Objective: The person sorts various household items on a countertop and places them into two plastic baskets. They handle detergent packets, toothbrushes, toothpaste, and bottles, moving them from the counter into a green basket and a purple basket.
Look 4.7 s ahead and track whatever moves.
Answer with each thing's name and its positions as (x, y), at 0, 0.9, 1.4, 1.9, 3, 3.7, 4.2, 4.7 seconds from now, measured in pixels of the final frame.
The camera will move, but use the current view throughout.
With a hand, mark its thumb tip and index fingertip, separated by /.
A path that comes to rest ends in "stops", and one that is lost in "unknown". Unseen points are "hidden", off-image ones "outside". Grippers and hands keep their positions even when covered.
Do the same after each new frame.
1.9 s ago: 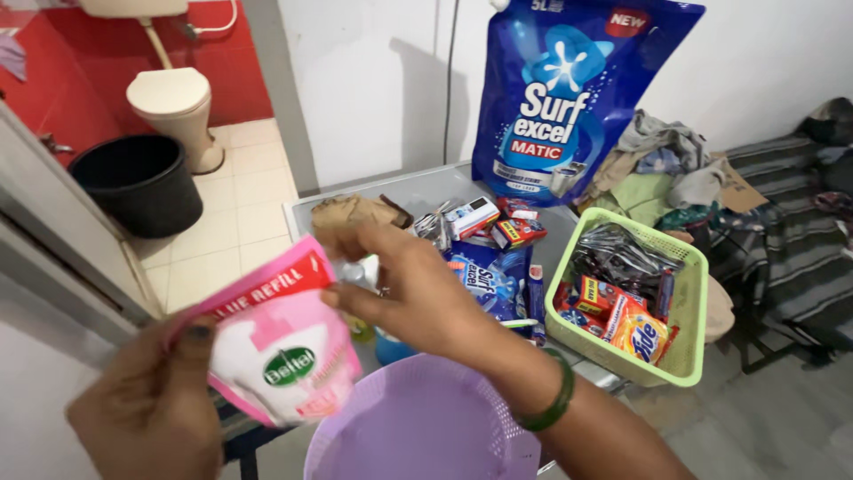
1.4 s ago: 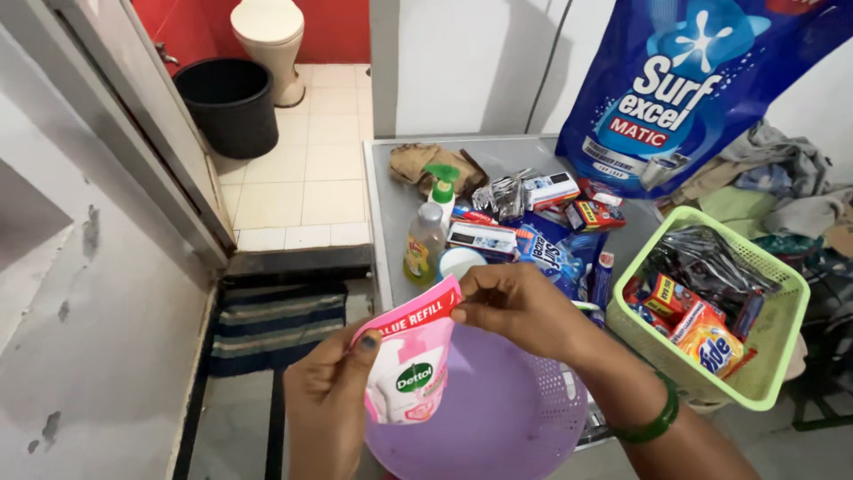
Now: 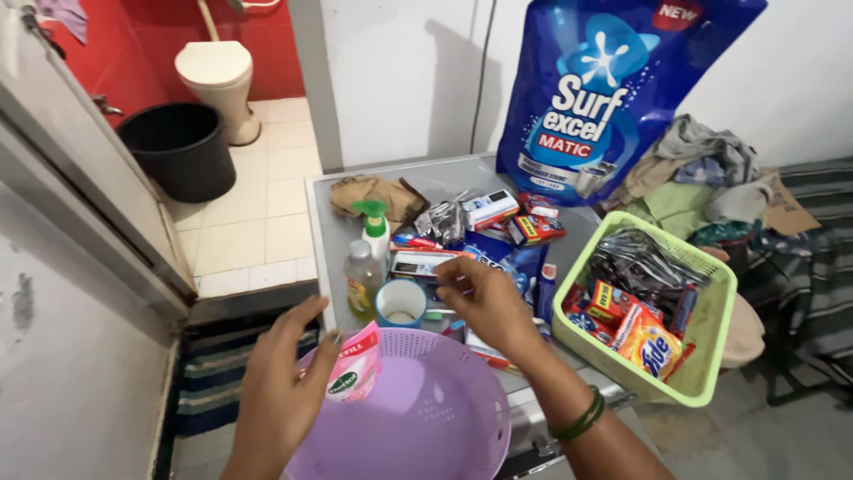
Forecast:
clear Vim bottle of yellow liquid: (361, 283) (366, 273) (373, 243) (402, 346) (406, 355) stops
white pump bottle with green pump: (376, 237) (376, 237) (376, 237) (376, 237) (376, 237) (375, 235) (364, 234) (379, 220)
left hand: (335, 339)/(321, 300) (365, 250)/(356, 222) (341, 271)/(318, 208) (360, 369)/(358, 328) (377, 308)/(362, 262) (359, 249)/(345, 198) (342, 250)/(342, 219) (358, 241)/(356, 201)
right hand: (440, 292)/(440, 274) (393, 278)/(388, 237) (355, 268)/(367, 205) (395, 368)/(398, 312) (414, 304)/(428, 245) (369, 257)/(389, 213) (359, 259)/(372, 202) (368, 221)/(383, 189)

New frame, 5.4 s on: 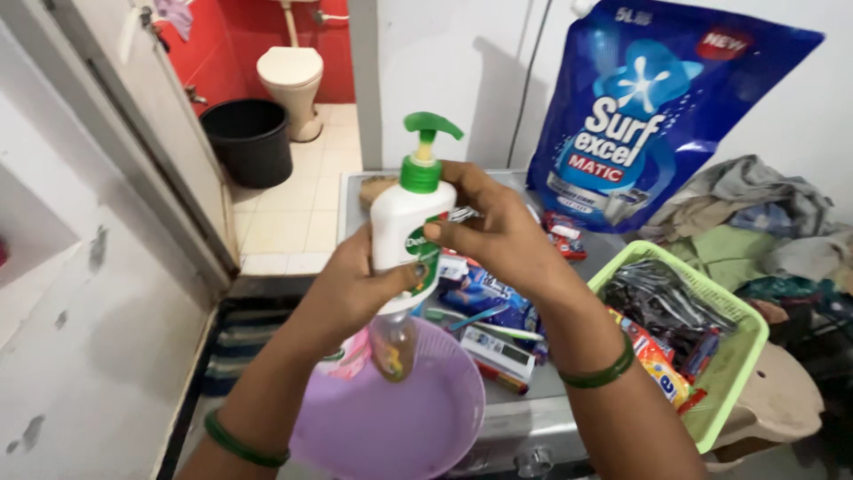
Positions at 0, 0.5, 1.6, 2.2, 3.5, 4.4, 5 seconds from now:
white pump bottle with green pump: (411, 233) (356, 332) (327, 365) (334, 236) stops
round purple plastic basket: (386, 404) (386, 404) (371, 392) (279, 321) (352, 232) (363, 219) (357, 223)
left hand: (418, 273)/(420, 226) (324, 376)/(315, 313) (271, 394)/(241, 348) (188, 326)/(148, 296) (325, 256)/(277, 237) (342, 248)/(283, 215) (373, 265)/(384, 225)
right hand: (425, 233)/(421, 173) (350, 362)/(338, 287) (312, 393)/(306, 348) (290, 362)/(275, 319) (423, 203)/(414, 189) (414, 211)/(418, 191) (438, 255)/(447, 237)

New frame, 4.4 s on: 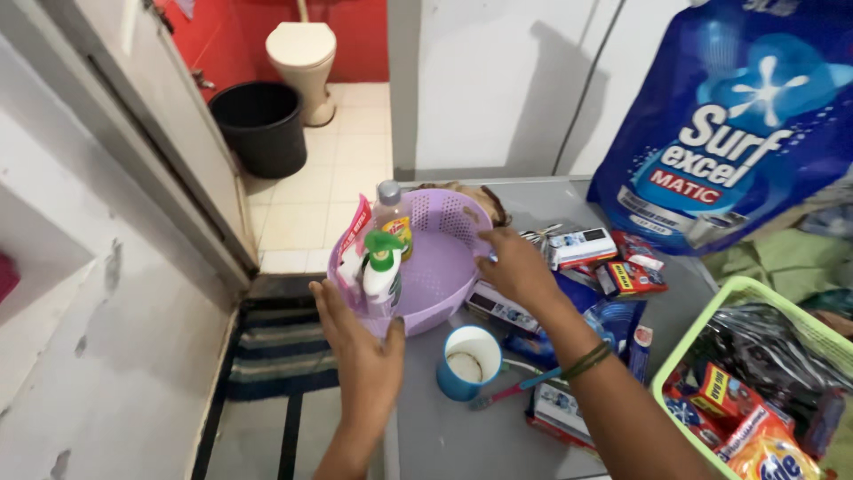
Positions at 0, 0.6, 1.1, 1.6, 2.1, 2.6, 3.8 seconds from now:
red and white detergent bar: (581, 248) (581, 248) (581, 248) (580, 256) (585, 283) (587, 309) (594, 297)
left hand: (399, 321)/(326, 282) (446, 357)/(461, 307) (579, 329)/(588, 289) (579, 308)/(568, 267) (567, 323)/(546, 279) (575, 339)/(557, 297) (483, 393)/(483, 359)
right hand: (478, 259)/(481, 231) (517, 328)/(526, 303) (654, 307)/(658, 280) (607, 272)/(599, 236) (614, 278)/(596, 258) (618, 300)/(586, 277) (534, 392)/(524, 368)

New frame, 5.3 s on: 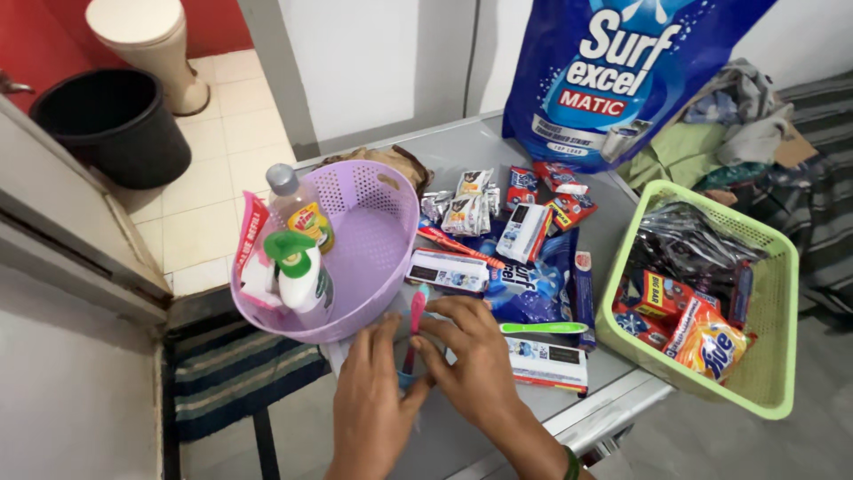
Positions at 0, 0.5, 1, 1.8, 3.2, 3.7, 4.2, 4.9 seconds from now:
pink and blue toothbrush: (414, 333) (440, 315) stops
green and white toothbrush: (533, 328) (512, 329) (513, 320) (525, 313) (461, 315) stops
orange toothbrush: (460, 248) (460, 248) (460, 248) (460, 248) (441, 236) (443, 237) (528, 199) (409, 299)
left hand: (427, 379)/(392, 316) (513, 378)/(527, 337) (499, 353)/(486, 312) (532, 355)/(521, 304) (525, 303)/(497, 251) (480, 294)/(446, 260) (534, 311)/(501, 253) (414, 340)/(388, 288)
right hand: (416, 342)/(420, 324) (538, 340)/(531, 318) (534, 328)/(523, 322) (541, 336)/(537, 331) (460, 244)/(461, 242) (456, 245)/(456, 241) (517, 232)/(521, 231) (418, 323)/(412, 310)

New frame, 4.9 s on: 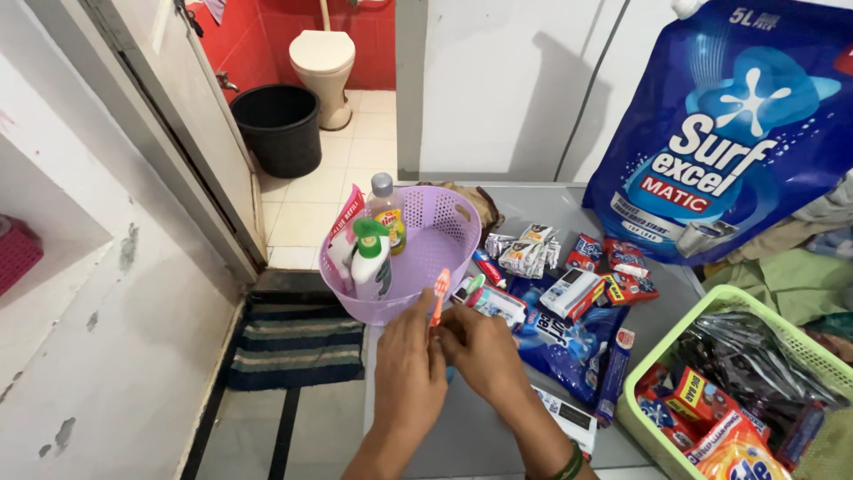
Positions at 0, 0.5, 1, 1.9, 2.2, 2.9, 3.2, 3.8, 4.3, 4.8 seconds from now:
blue and red toothpaste tube: (489, 269) (489, 269) (485, 268) (556, 303) (462, 344) (447, 352) stops
left hand: (434, 342)/(424, 290) (545, 342)/(544, 280) (517, 336)/(496, 286) (491, 390)/(514, 347) (421, 378)/(419, 329) (470, 389)/(450, 332) (566, 433)/(583, 411) (594, 410)/(584, 399) (595, 392)/(591, 379) (582, 397)/(590, 366)
right hand: (442, 332)/(441, 321) (540, 275)/(541, 268) (497, 279)/(507, 275) (586, 310)/(589, 285) (483, 343)/(483, 309) (484, 364)/(486, 336) (601, 429)/(594, 398) (599, 453)/(602, 410) (595, 447)/(609, 393) (595, 370)/(599, 359)

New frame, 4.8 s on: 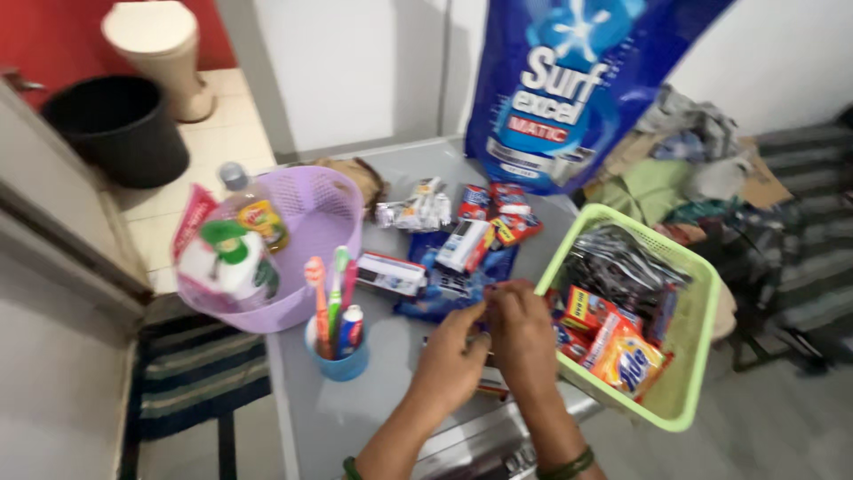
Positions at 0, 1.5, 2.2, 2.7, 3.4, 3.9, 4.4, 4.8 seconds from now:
red and white detergent bar: (391, 275) (391, 275) (391, 275) (382, 269) (411, 301) (431, 318) (440, 279) (376, 217)
blue and red toothpaste box: (498, 300) (291, 331) stops
left hand: (484, 333)/(486, 303) (353, 353)/(297, 296) (321, 359)/(240, 312) (404, 351)/(376, 296) (402, 308)/(382, 285) (425, 310)/(402, 291) (464, 310)/(433, 257) (179, 292)/(135, 268)
right hand: (491, 305)/(492, 294) (373, 303)/(358, 278) (362, 345)/(353, 303) (392, 297)/(402, 254) (432, 317)/(433, 306) (462, 321)/(450, 292) (439, 305)/(442, 262) (368, 240)/(384, 209)

